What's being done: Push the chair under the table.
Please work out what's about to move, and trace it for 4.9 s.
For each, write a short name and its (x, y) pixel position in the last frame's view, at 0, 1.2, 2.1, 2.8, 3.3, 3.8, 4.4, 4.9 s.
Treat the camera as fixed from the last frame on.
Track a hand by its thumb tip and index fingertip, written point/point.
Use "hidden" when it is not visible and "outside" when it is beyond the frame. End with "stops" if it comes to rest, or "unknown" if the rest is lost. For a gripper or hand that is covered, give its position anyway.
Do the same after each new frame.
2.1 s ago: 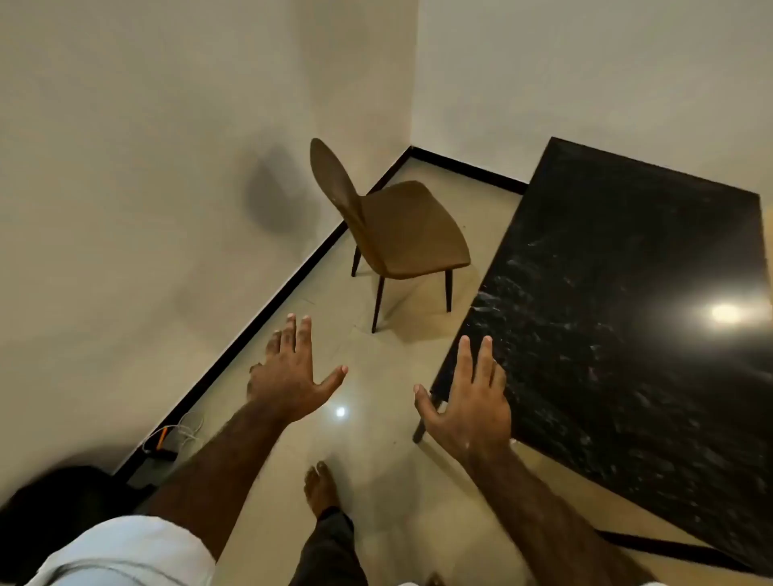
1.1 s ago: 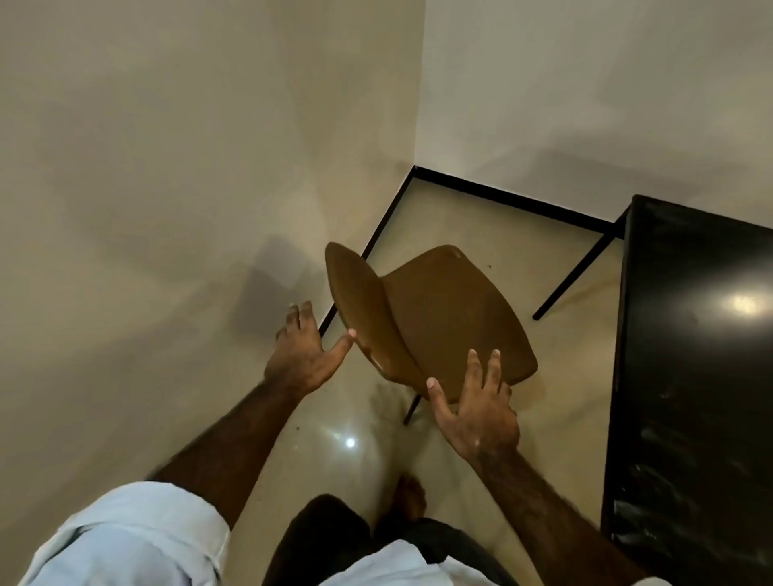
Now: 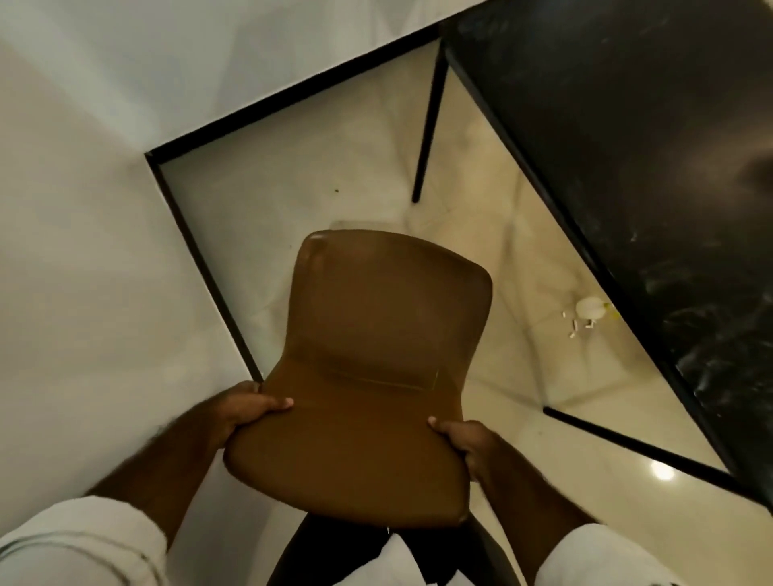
brown chair with black legs: (368, 381) (477, 298) (493, 286) (557, 276) (676, 369) hidden hidden hidden
left hand: (297, 403)/(280, 402) (440, 240)/(421, 230) (456, 232)/(434, 226) (560, 364)/(569, 328) outside/(769, 581) outside outside outside
right hand: (421, 426)/(434, 441) (518, 352)/(514, 376) (530, 343)/(526, 364) (595, 423)/(590, 444) outside outside outside outside

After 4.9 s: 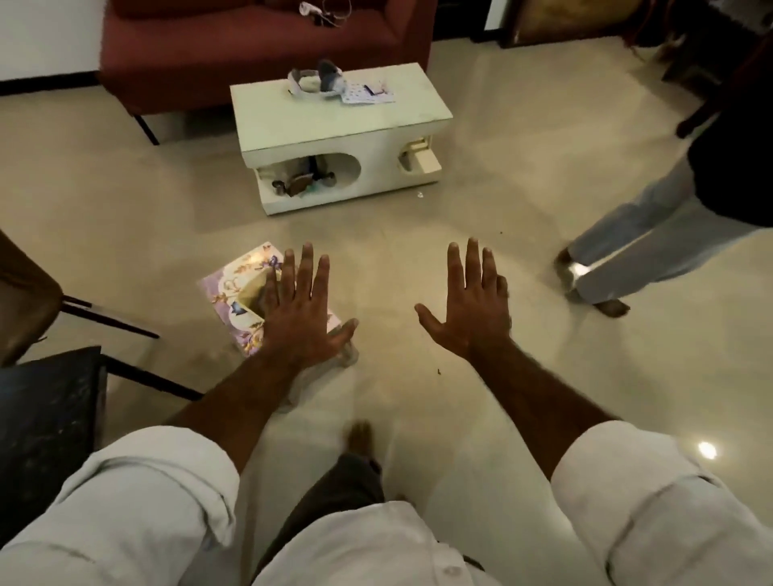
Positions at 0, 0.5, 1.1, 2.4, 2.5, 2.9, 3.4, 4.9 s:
brown chair with black legs: (24, 300) (24, 300) (24, 300) (24, 300) (24, 300) (24, 300) outside outside
left hand: (352, 322)/(321, 260) (326, 191)/(284, 154) (264, 140)/(209, 131) outside outside outside outside outside
right hand: (417, 309)/(459, 250) (362, 177)/(377, 130) (281, 114)/(270, 76) outside outside outside outside outside

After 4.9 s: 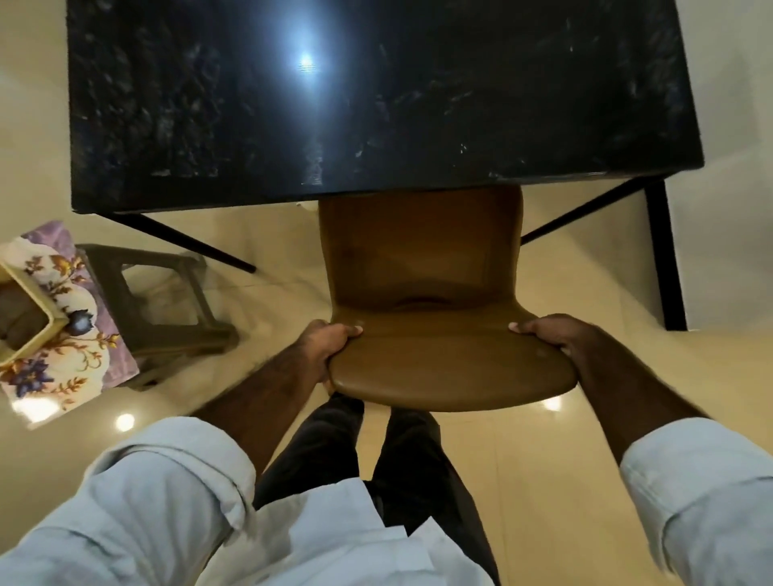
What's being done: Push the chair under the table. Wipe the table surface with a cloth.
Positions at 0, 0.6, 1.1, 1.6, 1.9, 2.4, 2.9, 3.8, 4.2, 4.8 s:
brown chair with black legs: (429, 308) (427, 286) (416, 284) (412, 283) (411, 282) (412, 282) (416, 274) (292, 235) stops
left hand: (365, 330)/(348, 335) (368, 301)/(347, 307) (354, 293)/(332, 302) (346, 296)/(324, 306) (346, 296)/(324, 304) (343, 295)/(325, 303) (341, 298)/(329, 301) outside outside outside
right hand: (507, 328)/(530, 341) (512, 288)/(526, 298) (495, 287)/(511, 299) (489, 286)/(504, 298) (489, 286)/(507, 299) (492, 286)/(507, 297) (461, 290)/(477, 279) outside outside outside

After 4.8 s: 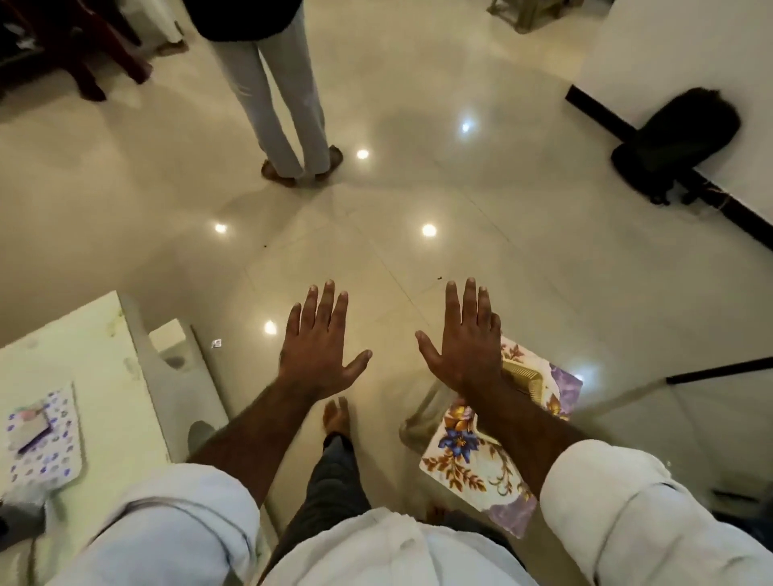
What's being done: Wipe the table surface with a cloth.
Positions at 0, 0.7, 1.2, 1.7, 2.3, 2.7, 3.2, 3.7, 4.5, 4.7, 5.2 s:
folded brown cloth with red stripe: (504, 408) (504, 408) (504, 408) (504, 408) (504, 408) (504, 408) (504, 408) (499, 407) (529, 409) (615, 455) outside
left hand: (369, 349)/(338, 292) (456, 197)/(461, 153) (606, 138)/(629, 107) (761, 157)/outside outside outside (652, 393)/(633, 442) (535, 405)/(508, 419) (567, 413)/(540, 439) (666, 449)/(654, 490) outside
right hand: (419, 334)/(456, 285) (501, 221)/(552, 212) (636, 168)/(697, 174) outside outside outside (622, 378)/(568, 382) (524, 403)/(512, 393) (547, 424)/(526, 424) (651, 479)/(640, 480) outside

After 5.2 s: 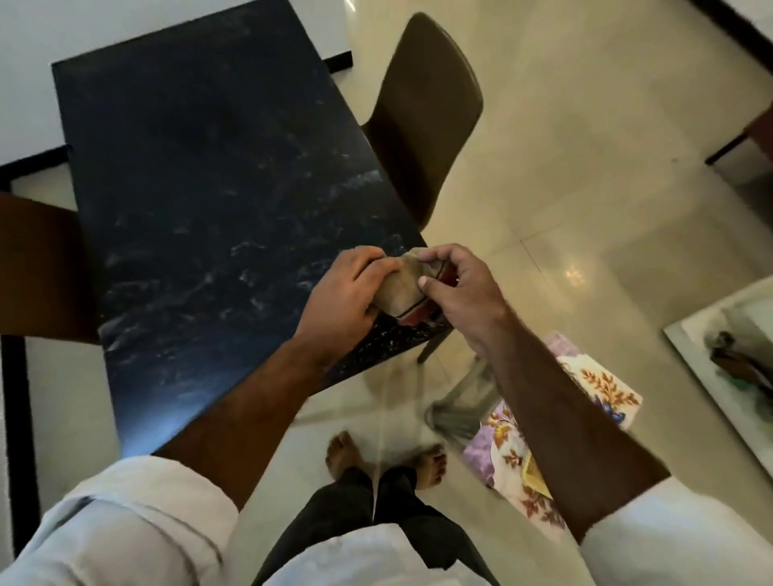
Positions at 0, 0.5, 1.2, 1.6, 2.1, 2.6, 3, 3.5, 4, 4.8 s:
folded brown cloth with red stripe: (408, 289) (353, 316) (397, 310) (377, 286) (357, 292) (377, 324) (355, 328) (313, 318) (298, 317) (231, 385)
left hand: (376, 302)/(391, 262) (334, 353)/(340, 317) (420, 323)/(414, 290) (401, 292)/(385, 262) (383, 297)/(366, 270) (390, 329)/(378, 298) (377, 336)/(362, 304) (336, 324)/(317, 294) (322, 319)/(298, 291) (254, 389)/(231, 357)
right hand: (422, 279)/(421, 258) (397, 309)/(400, 291) (449, 284)/(448, 272) (444, 270)/(444, 269) (429, 258)/(434, 248) (427, 261)/(430, 250) (427, 261)/(430, 252) (402, 274)/(408, 251) (341, 317)/(349, 288) (334, 317)/(337, 286)

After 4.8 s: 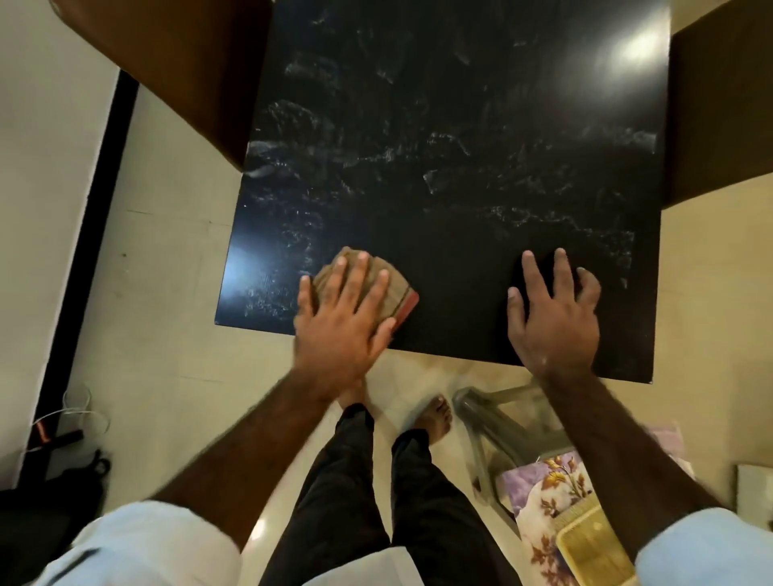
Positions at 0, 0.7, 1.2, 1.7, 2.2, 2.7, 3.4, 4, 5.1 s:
folded brown cloth with red stripe: (360, 292) (280, 244) (287, 279) (297, 283) (271, 279) (244, 272) (269, 284) (364, 279) (493, 239)
left hand: (390, 318)/(380, 266) (314, 257)/(298, 213) (324, 299)/(314, 249) (330, 311)/(326, 260) (307, 304)/(300, 254) (281, 286)/(263, 239) (308, 303)/(291, 256) (366, 267)/(361, 214) (398, 256)/(389, 207)
right hand: (512, 290)/(534, 255) (441, 272)/(465, 229) (443, 270)/(466, 229) (442, 271)/(465, 228) (440, 271)/(464, 228) (440, 270)/(465, 229) (439, 270)/(465, 228) (425, 258)/(454, 224) (439, 252)/(469, 211)

